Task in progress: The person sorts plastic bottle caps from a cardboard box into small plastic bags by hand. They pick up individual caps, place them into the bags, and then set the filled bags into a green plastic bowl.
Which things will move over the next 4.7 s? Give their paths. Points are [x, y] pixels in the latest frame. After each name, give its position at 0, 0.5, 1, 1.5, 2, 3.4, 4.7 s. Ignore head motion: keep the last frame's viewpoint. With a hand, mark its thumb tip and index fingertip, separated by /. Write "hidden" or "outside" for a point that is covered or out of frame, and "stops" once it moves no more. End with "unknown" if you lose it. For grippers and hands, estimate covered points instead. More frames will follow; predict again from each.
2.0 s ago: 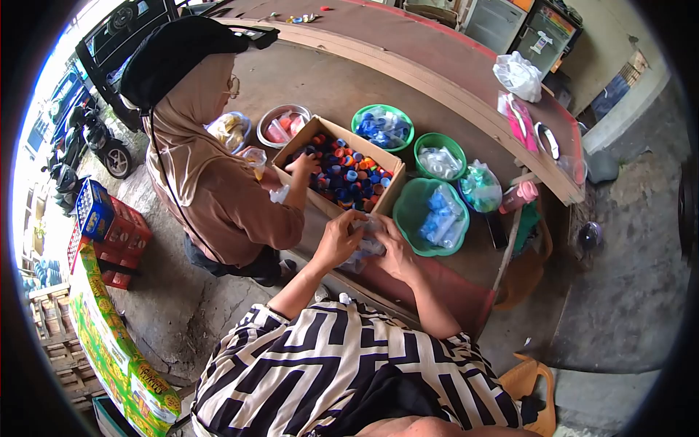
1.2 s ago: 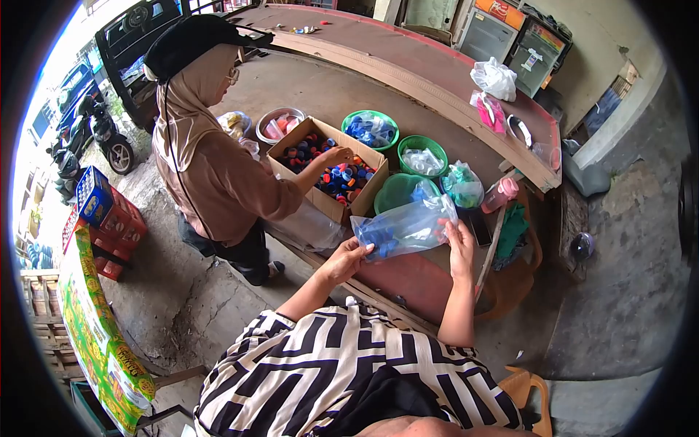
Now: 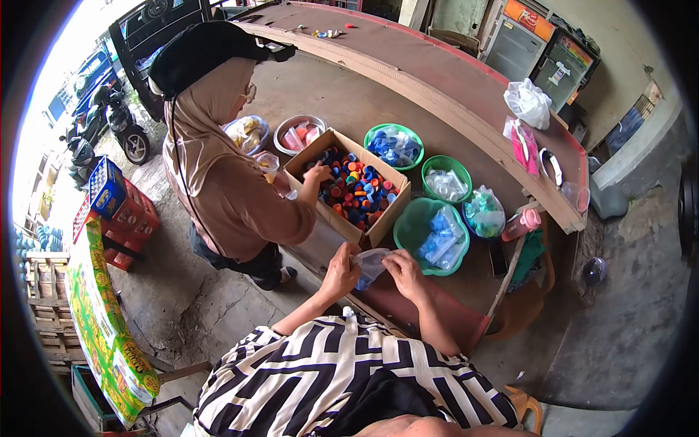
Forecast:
clear plastic bag of blue caps: [369, 269] [354, 243] [354, 231] [354, 227] [346, 232] [418, 305] [426, 294]
left hand: [354, 263]/[356, 247] [341, 238]/[356, 223] [348, 225]/[358, 213] [347, 223]/[357, 202] [340, 225]/[348, 207] [403, 316]/[404, 311] [405, 313]/[398, 307]
right hand: [384, 261]/[387, 256] [377, 196]/[377, 195] [383, 193]/[380, 188] [375, 191]/[373, 189] [368, 200]/[374, 197] [447, 285]/[448, 282] [475, 292]/[480, 266]

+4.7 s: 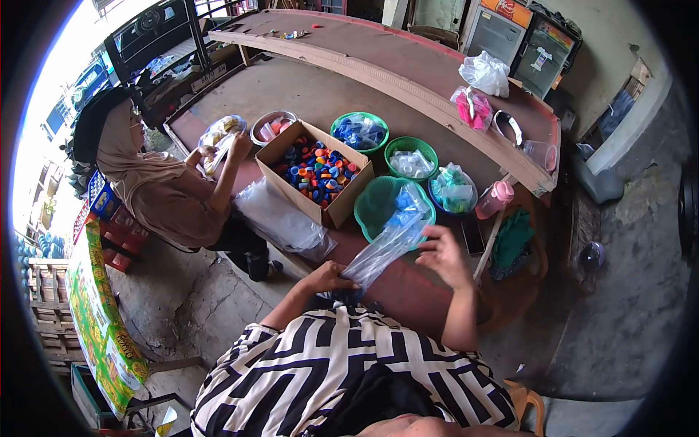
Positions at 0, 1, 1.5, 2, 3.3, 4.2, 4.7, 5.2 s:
clear plastic bag of blue caps: [374, 260] [374, 269] [378, 256] [379, 248] [362, 282] [361, 276] [363, 275] [371, 277]
left hand: [357, 283]/[352, 279] [363, 275]/[358, 278] [366, 267]/[355, 271] [361, 251]/[366, 247] [346, 297]/[341, 285] [355, 287]/[351, 273] [355, 278]/[355, 272] [362, 284]/[374, 269]
right hand: [421, 254]/[428, 228] [437, 220]/[441, 216] [420, 227]/[434, 207] [385, 254]/[386, 249] [365, 308]/[359, 300] [363, 295]/[368, 292] [370, 281]/[370, 282] [379, 272]/[381, 266]

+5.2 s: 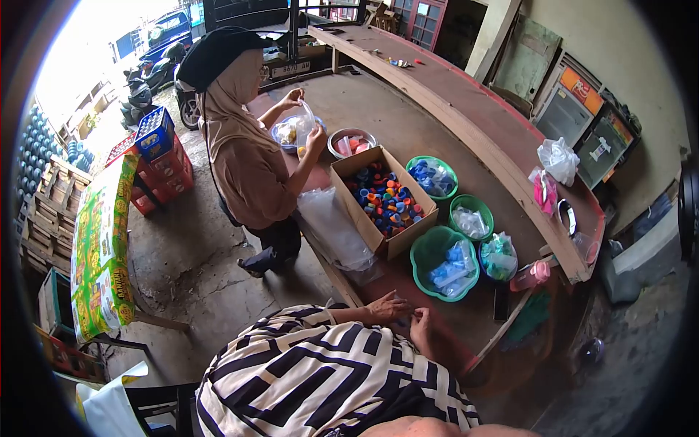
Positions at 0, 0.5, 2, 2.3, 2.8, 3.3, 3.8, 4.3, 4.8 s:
clear plastic bag of blue caps: [405, 315] [406, 315] [445, 248] [445, 250] stops
left hand: [394, 319]/[410, 309] [398, 315]/[409, 300] [397, 237]/[399, 229] [399, 236]/[400, 227] [398, 234]/[400, 224] [401, 236]/[396, 229] [415, 183]/[419, 178] [404, 204]/[405, 203] [405, 218]/[403, 214]
right hand: [413, 312]/[417, 307] [399, 319]/[413, 300] [441, 248]/[456, 242] [440, 252]/[450, 245] [442, 251]/[455, 241] [413, 261]/[420, 254] [405, 265]/[412, 259] [406, 272]/[412, 265] [405, 253]/[414, 245]

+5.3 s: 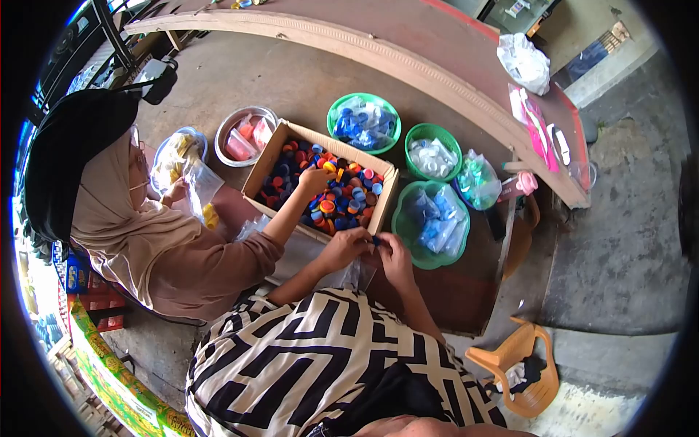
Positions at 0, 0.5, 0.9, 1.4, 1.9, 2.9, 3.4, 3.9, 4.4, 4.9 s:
clear plastic bag: hidden hidden [349, 272] [346, 275] [371, 307] [405, 246] [391, 234] [384, 224] [388, 216] [393, 224]
left hand: [370, 244]/[369, 238] [340, 251]/[338, 244] [339, 283]/[333, 270] [331, 280]/[330, 275] [371, 310]/[366, 302] [345, 233]/[336, 219] [416, 281]/[411, 256] [398, 254]/[398, 241] [385, 232]/[380, 230] [395, 240]/[393, 243]
right hand: [382, 243]/[381, 231] [357, 275]/[364, 273] [353, 283]/[358, 273] [366, 289]/[366, 281] [365, 315]/[367, 280] [448, 250]/[451, 251] [420, 247]/[420, 247] [399, 243]/[406, 243] [402, 248]/[408, 247] [402, 261]/[408, 258]

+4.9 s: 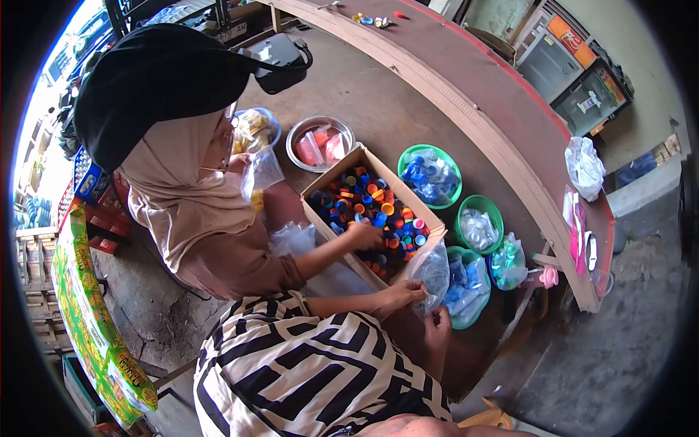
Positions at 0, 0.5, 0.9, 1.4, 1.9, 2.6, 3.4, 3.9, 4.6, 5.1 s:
clear plastic bag: [430, 277] [420, 283] [408, 308] [411, 312] [406, 327] [413, 316] [402, 324] [399, 306] [398, 296] [395, 297]
blue bottle cap: hidden hidden hidden hidden hidden hidden hidden hidden [405, 243] [411, 261]
left hand: [428, 292]/[425, 294] [422, 311]/[421, 299] [392, 333]/[406, 322] [396, 322]/[401, 323] [392, 323]/[416, 323] [400, 329]/[427, 294] [396, 331]/[416, 311] [391, 317]/[406, 297] [394, 308]/[406, 287] [394, 308]/[408, 284]
right hand: [424, 312]/[430, 311] [421, 318]/[439, 303] [397, 342]/[402, 338] [396, 332]/[401, 328] [412, 326]/[420, 319] [424, 309]/[433, 301] [407, 321]/[408, 312] [418, 252]/[416, 246] [406, 244]/[408, 236] [416, 262]/[417, 254]

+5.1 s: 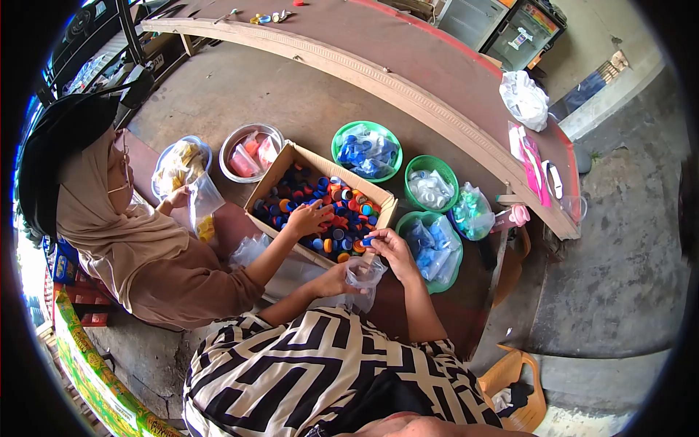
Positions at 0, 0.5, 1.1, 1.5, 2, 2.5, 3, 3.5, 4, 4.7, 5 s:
clear plastic bag: [363, 281] [359, 288] [359, 283] [360, 270] [358, 274] [356, 267] [357, 272] [351, 268] [349, 262] [347, 271] [348, 272]
blue bottle cap: [367, 241] [357, 275] hidden hidden hidden hidden hidden hidden hidden hidden hidden
left hand: [364, 292]/[371, 264] [366, 294]/[369, 266] [360, 296]/[365, 270] [359, 284]/[364, 260] [357, 288]/[363, 262] [355, 281]/[359, 257] [358, 284]/[362, 258] [354, 280]/[357, 257] [350, 274]/[354, 252] [347, 284]/[351, 260] [348, 284]/[351, 260]
right hand: [372, 240]/[370, 233] [365, 277]/[365, 270] [362, 238]/[360, 236] [371, 236]/[375, 229] [369, 238]/[366, 233] [359, 232]/[356, 222] [368, 260]/[368, 253] [365, 234]/[362, 231] [347, 216]/[344, 210] [349, 228]/[347, 216] [343, 229]/[345, 225]

